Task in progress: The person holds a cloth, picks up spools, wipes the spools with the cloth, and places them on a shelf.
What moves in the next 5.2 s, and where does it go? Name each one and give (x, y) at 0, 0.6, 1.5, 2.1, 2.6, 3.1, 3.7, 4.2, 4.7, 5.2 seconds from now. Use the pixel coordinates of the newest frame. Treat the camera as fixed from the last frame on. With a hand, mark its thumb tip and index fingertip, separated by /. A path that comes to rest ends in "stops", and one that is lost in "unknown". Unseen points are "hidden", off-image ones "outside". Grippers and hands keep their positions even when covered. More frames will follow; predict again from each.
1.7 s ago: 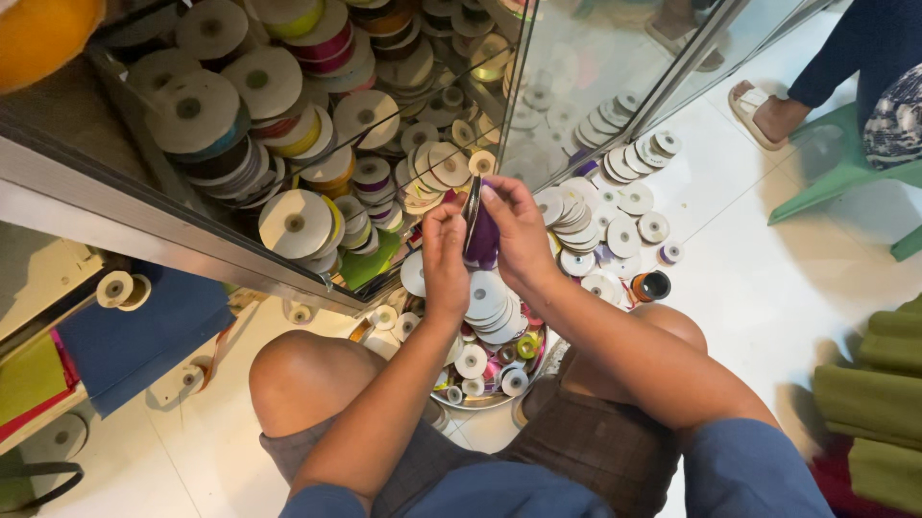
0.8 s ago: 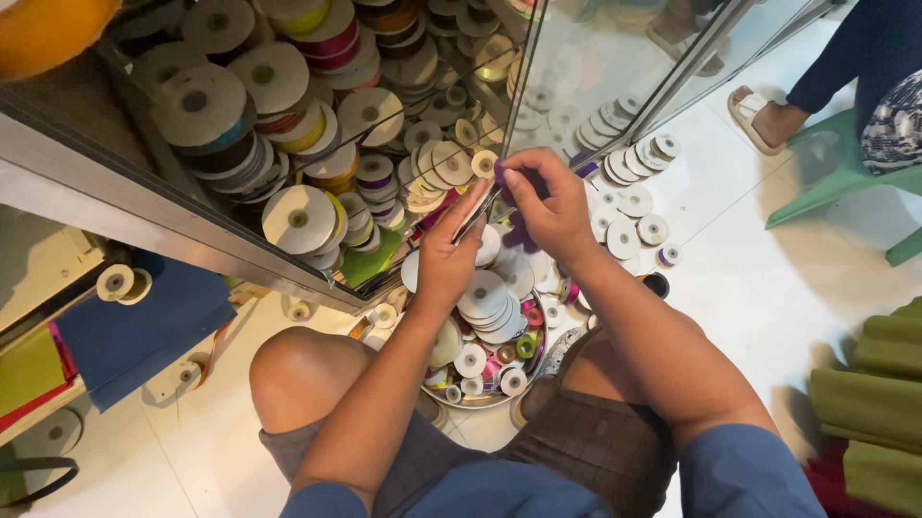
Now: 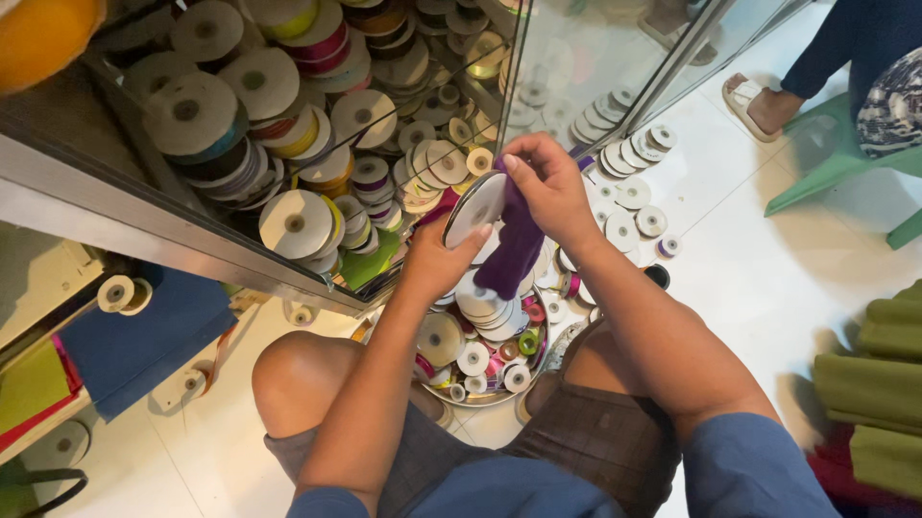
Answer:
purple cloth: (513, 242) (509, 243) (508, 234) (506, 238) (506, 249) (507, 237) (517, 265) (537, 243) (518, 238) (483, 219)
thin white spool with dark ribbon: (474, 210) (465, 208) (464, 207) (466, 212) (457, 211) (460, 207) (473, 226) (470, 217) (458, 194) (456, 202)
left hand: (490, 242)/(483, 231) (483, 225)/(479, 184) (460, 225)/(475, 189) (472, 228)/(476, 184) (470, 220)/(471, 182) (472, 221)/(475, 184) (496, 251)/(491, 214) (474, 240)/(480, 203) (455, 223)/(463, 192) (461, 215)/(462, 192)
right hand: (506, 169)/(502, 161) (490, 185)/(489, 175) (478, 197)/(487, 174) (476, 197)/(479, 184) (492, 204)/(480, 189) (501, 195)/(492, 174) (492, 219)/(477, 190) (494, 218)/(482, 202) (491, 188)/(494, 161) (483, 198)/(477, 188)

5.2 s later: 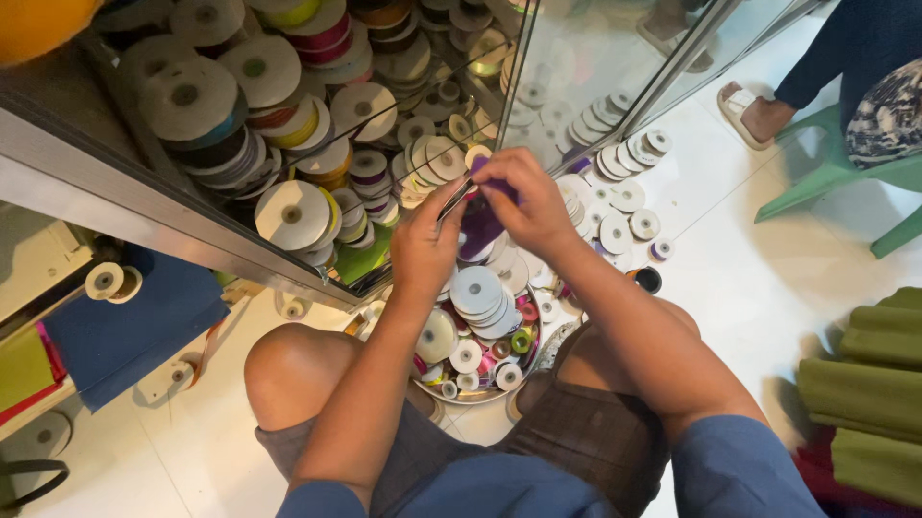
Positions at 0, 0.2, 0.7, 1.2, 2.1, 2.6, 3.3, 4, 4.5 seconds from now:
purple cloth: (483, 216) (486, 224) (528, 258) (482, 199) (505, 189) (501, 246) (508, 238) (507, 240) (498, 261)
left hand: (461, 212)/(463, 189) (465, 214)/(467, 190) (465, 229)/(471, 200) (457, 223)/(461, 193) (468, 216)/(469, 184) (464, 217)/(468, 184) (463, 224)/(458, 198) (470, 216)/(474, 190) (441, 203)/(468, 205)
right hand: (484, 196)/(478, 185) (498, 185)/(488, 168) (487, 206)/(479, 182) (474, 202)/(478, 180) (492, 194)/(501, 174) (497, 198)/(488, 179) (491, 200)/(494, 176) (493, 176)/(481, 173) (468, 197)/(467, 185)

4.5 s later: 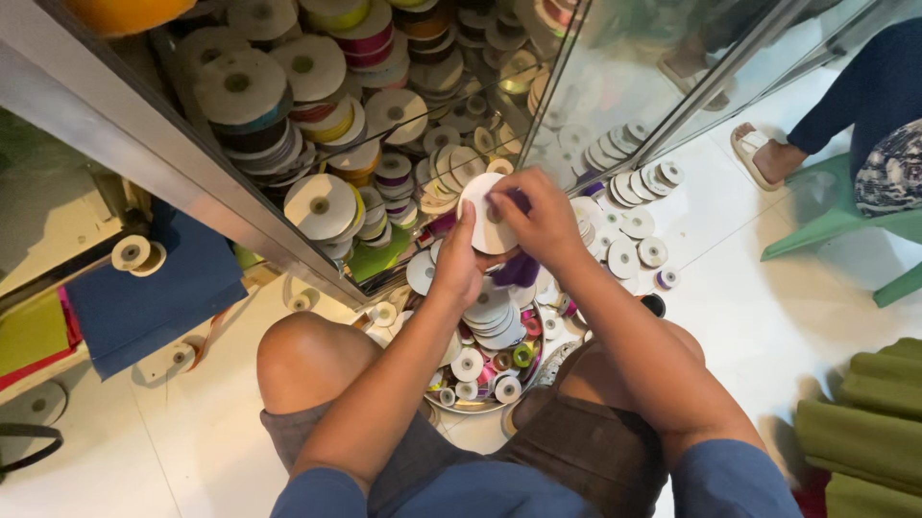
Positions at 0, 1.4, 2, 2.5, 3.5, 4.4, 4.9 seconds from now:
purple cloth: (519, 269) (602, 267) (638, 253) (598, 278) (455, 287) (551, 246) (515, 210)
thin white spool with dark ribbon: (488, 213) (401, 116) (395, 111) stops
white ribbon spool: (487, 302) (487, 302) (487, 302) (496, 299) (501, 219) (480, 238) (504, 246)
left hand: (468, 209)/(493, 214) (421, 163)/(416, 102) (501, 208)/(504, 231) (518, 323)/(503, 281) (460, 235)/(494, 230) (443, 229)/(482, 217) (468, 221)/(514, 218)
right hand: (496, 206)/(496, 194) (601, 236)/(601, 232) (611, 222)/(614, 228) (585, 240)/(582, 235) (470, 279)/(460, 251) (472, 247)/(462, 231) (511, 232)/(507, 194)

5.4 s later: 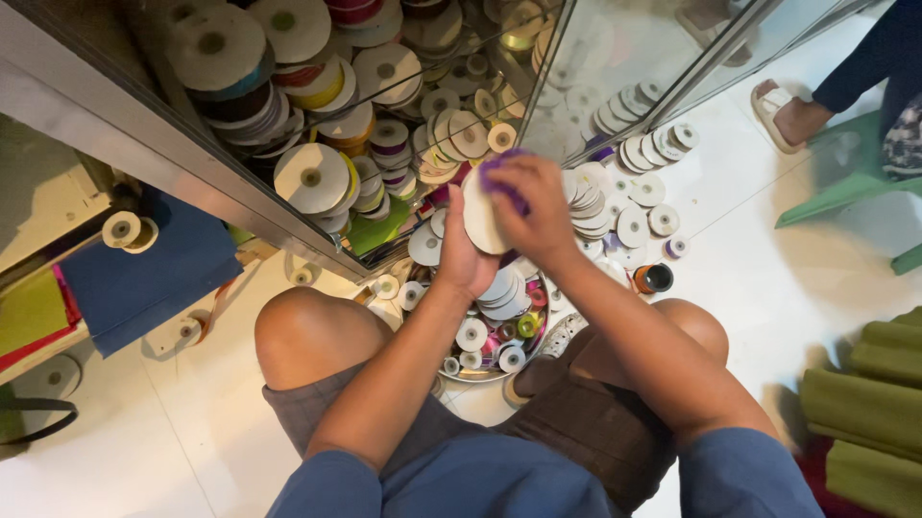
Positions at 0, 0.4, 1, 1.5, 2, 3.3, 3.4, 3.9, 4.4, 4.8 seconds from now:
purple cloth: (504, 183) (475, 205) (496, 183) (476, 208) (560, 192) (542, 234) (571, 173) (514, 246) (548, 191) (524, 150)
white ribbon spool: (487, 209) (477, 193) (484, 210) (471, 190) (499, 190) (530, 207) (525, 219) (502, 194) (501, 220) (513, 216)
left hand: (450, 188)/(504, 180) (429, 187)/(494, 179) (447, 185)/(501, 175) (424, 184)/(480, 169) (466, 191)/(481, 174) (544, 242)/(532, 194) (530, 242)/(531, 214) (512, 220)/(508, 207) (494, 201)/(518, 189) (524, 229)/(516, 201)
right hand: (495, 202)/(489, 181) (464, 232)/(453, 214) (486, 214)/(470, 191) (469, 241)/(458, 220) (573, 154)/(574, 127) (562, 149)/(562, 185) (541, 157)/(549, 184) (541, 171)/(531, 167) (501, 203)/(499, 189) (522, 158)/(513, 148)

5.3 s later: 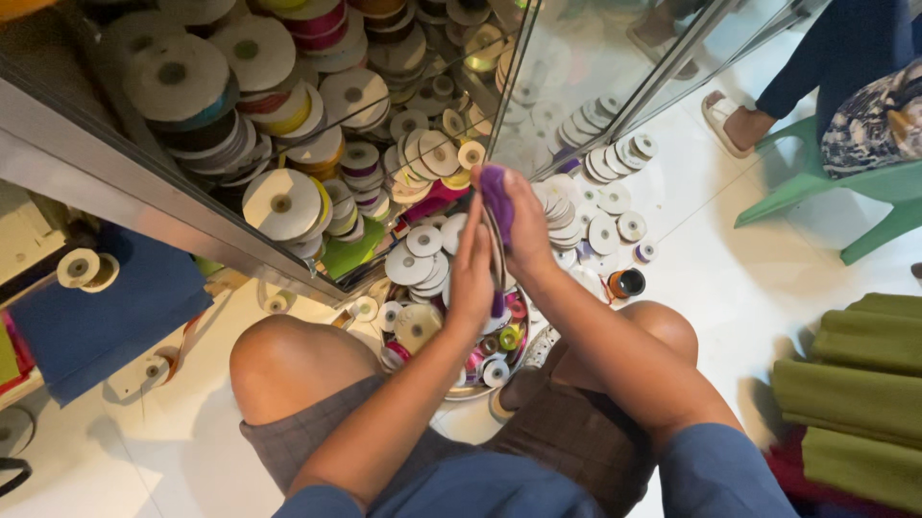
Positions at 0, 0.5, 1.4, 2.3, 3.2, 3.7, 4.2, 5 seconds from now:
purple cloth: (497, 209) (463, 204) (507, 286) (415, 182) (528, 243) (597, 217) (596, 250) (471, 195)
white ribbon spool: (491, 242) (471, 254) (480, 234) (361, 97) stops
white ribbon spool: (471, 300) (471, 300) (471, 300) (471, 300) (471, 300) (489, 294) (490, 255) (474, 249)
left hand: (489, 231)/(484, 199) (441, 224)/(478, 207) (490, 241)/(492, 236) (509, 330)/(513, 316) (528, 356)/(523, 346) (499, 328)/(495, 274) (476, 238)/(491, 234) (426, 218)/(480, 202)
right hand: (508, 192)/(485, 180) (466, 211)/(456, 178) (479, 202)/(469, 186) (387, 119)/(395, 118) (492, 223)/(497, 226) (577, 230)/(574, 172) (553, 226)/(552, 199) (457, 215)/(461, 165)

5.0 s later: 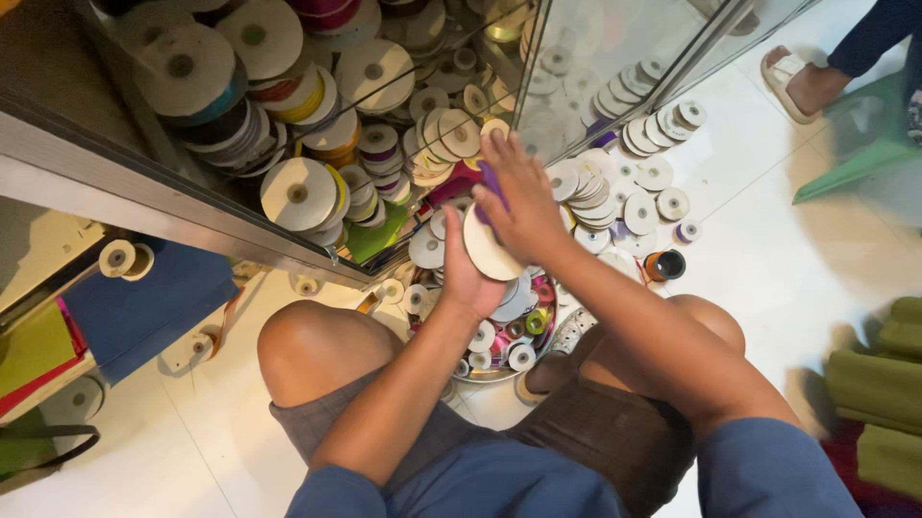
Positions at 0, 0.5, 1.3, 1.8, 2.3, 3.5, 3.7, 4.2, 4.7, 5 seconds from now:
purple cloth: (491, 181) (535, 228) (539, 227) (505, 198) (532, 183) (508, 207) (466, 268) (497, 216) (502, 200) (571, 240)
white ribbon spool: (491, 242) (487, 226) (495, 234) (495, 239) (509, 237) (496, 239) (495, 210) (492, 245) (486, 245) (492, 220)
left hand: (442, 207)/(500, 189) (454, 193)/(495, 181) (459, 196)/(509, 180) (444, 204)/(509, 183) (512, 233)/(512, 202) (461, 210)/(510, 189) (444, 200)/(491, 189) (453, 210)/(508, 189) (497, 221)/(520, 208) (499, 213)/(500, 216)
right hand: (476, 203)/(481, 149) (510, 199)/(503, 171) (504, 211)/(508, 197) (494, 189)/(491, 136) (526, 173)/(511, 148) (501, 193)/(499, 145) (452, 262)/(439, 213) (469, 219)/(467, 175) (483, 218)/(477, 168) (560, 155)/(560, 134)

